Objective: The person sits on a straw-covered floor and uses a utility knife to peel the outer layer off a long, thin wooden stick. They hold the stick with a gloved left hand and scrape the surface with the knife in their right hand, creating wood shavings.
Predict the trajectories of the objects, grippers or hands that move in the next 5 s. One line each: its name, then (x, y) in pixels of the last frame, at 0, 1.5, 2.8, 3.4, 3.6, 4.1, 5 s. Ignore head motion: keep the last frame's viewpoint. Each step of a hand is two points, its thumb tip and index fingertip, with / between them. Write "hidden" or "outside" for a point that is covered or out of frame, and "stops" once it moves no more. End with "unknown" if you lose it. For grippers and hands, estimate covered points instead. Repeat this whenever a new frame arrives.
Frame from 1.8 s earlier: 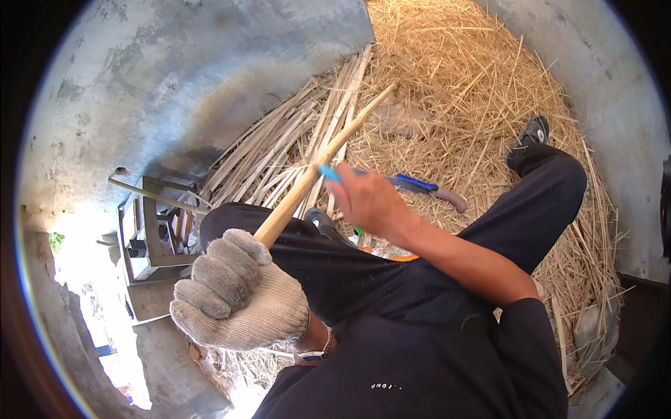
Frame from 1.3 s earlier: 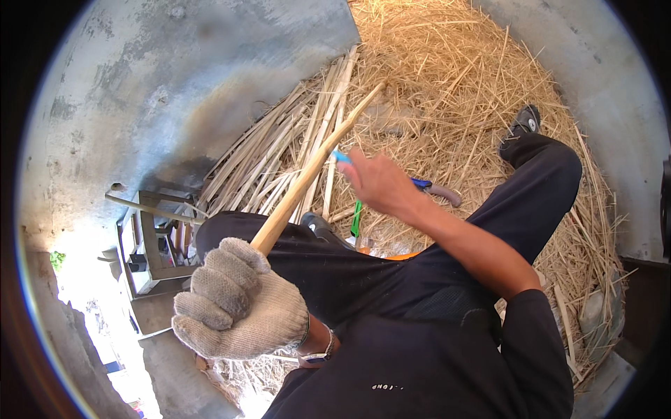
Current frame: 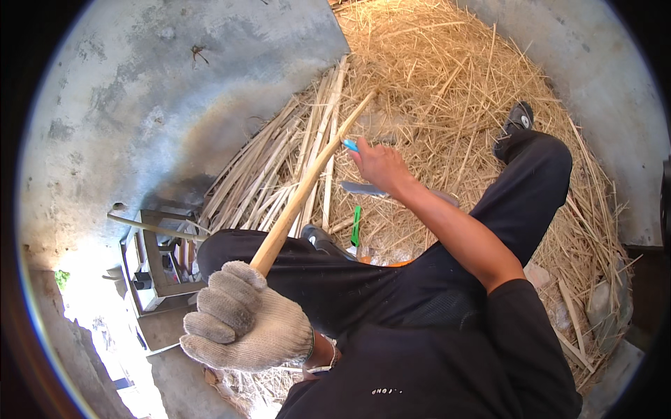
long thin wooden stick: (311, 178) (302, 183) (291, 182) (286, 186) (292, 186) stops
light blue utility knife: (351, 146) (328, 171) (299, 236) (312, 205) (301, 236) (302, 217) (304, 215)
left hand: (182, 329)/(230, 333) (178, 332)/(226, 327) (179, 316)/(227, 322) (184, 313)/(228, 319) (188, 318)/(231, 323) (179, 333)/(226, 321) (170, 329)/(218, 322)
right hand: (346, 156)/(359, 158) (332, 173)/(346, 172) (304, 247)/(321, 233) (311, 227)/(327, 219) (303, 247)/(318, 236) (308, 221)/(324, 214) (307, 227)/(321, 219)

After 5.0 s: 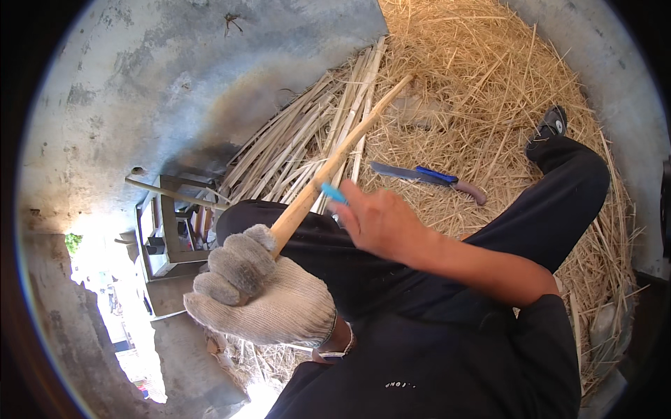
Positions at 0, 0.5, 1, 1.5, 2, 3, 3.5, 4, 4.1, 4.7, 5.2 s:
long thin wooden stick: (333, 163) (332, 165) (337, 161) hidden hidden hidden hidden (339, 162) (334, 162) (341, 159) (359, 159)
light blue utility knife: (334, 194) (337, 177) (370, 148) (349, 175) (350, 173) (368, 150) (376, 137) (420, 126) (394, 127) (344, 207) (369, 172)
left hand: (181, 304)/(234, 300) (183, 299)/(237, 300) (191, 292)/(246, 296) unknown
right hand: (336, 206)/(352, 200) (338, 189)/(355, 187) (360, 162)/(373, 163) (337, 206)/(354, 201) (347, 189)/(362, 188) (361, 162)/(376, 165) (372, 145)/(386, 148) (413, 130)/(421, 137) (392, 134)/(400, 138) (342, 217)/(359, 209) (365, 187)/(379, 181)

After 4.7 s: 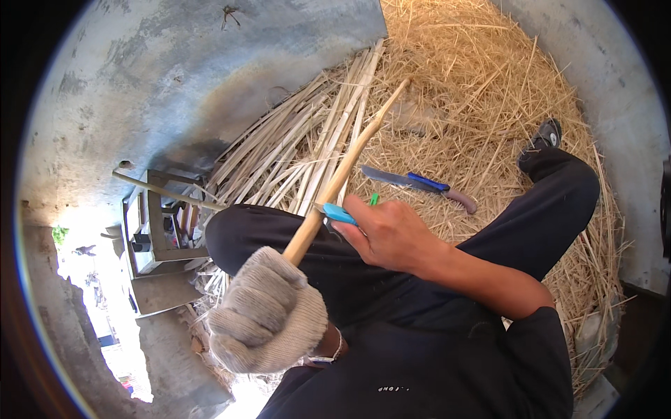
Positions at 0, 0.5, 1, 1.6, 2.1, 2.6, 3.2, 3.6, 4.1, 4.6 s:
long thin wooden stick: (344, 170) (367, 174) (365, 166) (338, 159) (342, 150) (322, 161) (328, 157) (349, 158) (347, 165) (346, 163)
light blue utility knife: (340, 215) (367, 180) (366, 174) (333, 180) (342, 190) (330, 183) (383, 161) (355, 171) (356, 163) (364, 146)
left hand: (212, 338)/(262, 337) (260, 347)/(280, 340) (232, 351)/(280, 338) (183, 306)/(232, 316) (186, 299)/(239, 317) (177, 305)/(225, 315) (194, 317)/(249, 322) (230, 345)/(269, 329) (224, 336)/(269, 329) (251, 342)/(262, 328)
right hand: (338, 226)/(356, 217) (362, 196)/(377, 190) (362, 190)/(374, 188) (336, 192)/(350, 187) (347, 191)/(362, 192) (331, 192)/(347, 190) (377, 170)/(393, 178) (353, 189)/(373, 193) (355, 175)/(375, 185) (363, 158)/(377, 169)

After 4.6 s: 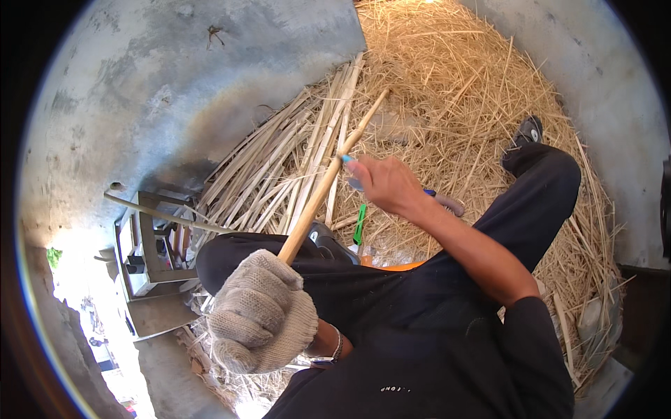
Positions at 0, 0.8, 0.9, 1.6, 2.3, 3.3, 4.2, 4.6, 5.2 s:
long thin wooden stick: (329, 175) (325, 179) (325, 178) (339, 176) (334, 182) (394, 173) (367, 168) (361, 173) (334, 183)
light blue utility knife: (347, 159) (333, 175) (332, 176) (350, 147) (361, 135) (369, 205) (350, 200) (360, 160) (347, 159)
left hand: (252, 348)/(261, 336) (207, 341)/(250, 331) (209, 342)/(251, 331) (223, 354)/(264, 338) (145, 364)/(205, 364) (248, 409)/(305, 363) (234, 390)/(299, 366) (227, 374)/(293, 366) (204, 351)/(263, 357)
right hand: (347, 171)/(361, 180) (337, 183)/(354, 189) (339, 181)/(356, 188) (350, 152)/(363, 168) (364, 143)/(374, 165) (375, 221)/(384, 218) (360, 207)/(361, 202) (361, 179)/(368, 179) (350, 163)/(369, 174)

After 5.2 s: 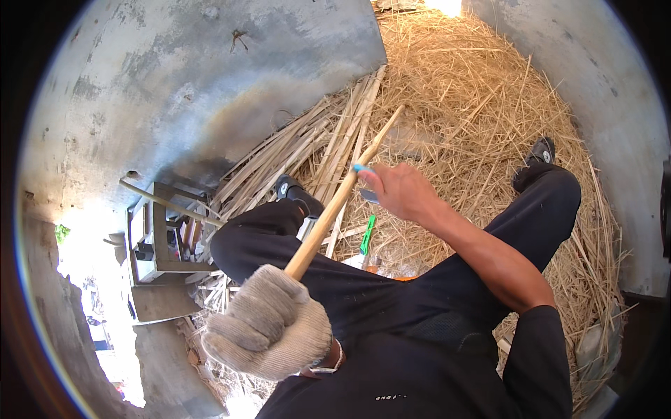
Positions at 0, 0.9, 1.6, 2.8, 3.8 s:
long thin wooden stick: (343, 192) (334, 190) (344, 184) (366, 179) (361, 181)
light blue utility knife: (361, 169) (360, 169) (362, 160) (400, 126) (388, 152)
left hand: (203, 332)/(258, 345) (187, 320)/(237, 332) (189, 322)/(240, 332) (214, 326)/(258, 333) (216, 356)/(274, 346)
right hand: (363, 173)/(381, 185) (362, 170)/(378, 178) (371, 160)/(388, 165) (400, 140)/(400, 133) (388, 157)/(399, 169)

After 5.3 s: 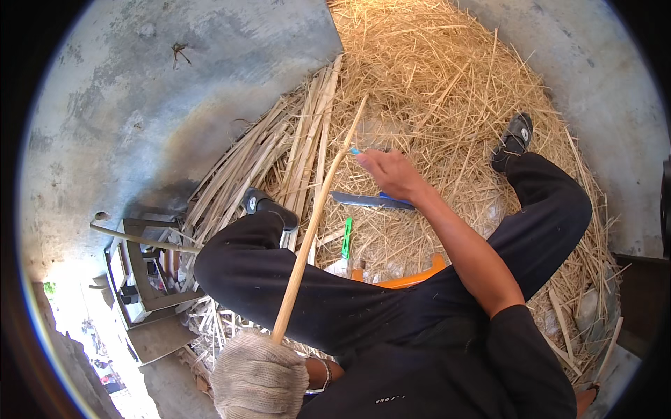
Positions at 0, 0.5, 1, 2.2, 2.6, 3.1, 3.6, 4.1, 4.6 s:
long thin wooden stick: (316, 217) (321, 221) (331, 227) (333, 292) (331, 315) (336, 324) (319, 309) (303, 328) (299, 328)
light blue utility knife: (356, 152) (376, 133) (345, 268) (351, 304) (336, 361) (345, 355) (318, 386) (308, 332) (318, 332)
left hand: outside/(291, 411) (310, 394)/(301, 391) (293, 418)/(289, 409) outside/(221, 388) outside/(232, 397) (327, 412)/(258, 398) (311, 418)/(246, 379) (293, 397)/(240, 392) (294, 401)/(232, 388)
right hand: (362, 157)/(368, 165) (377, 140)/(387, 151) (348, 285)/(359, 263) (356, 336)/(376, 314) (342, 387)/(369, 365) (343, 383)/(367, 360) (325, 400)/(353, 379) (319, 357)/(348, 336) (316, 360)/(344, 340)

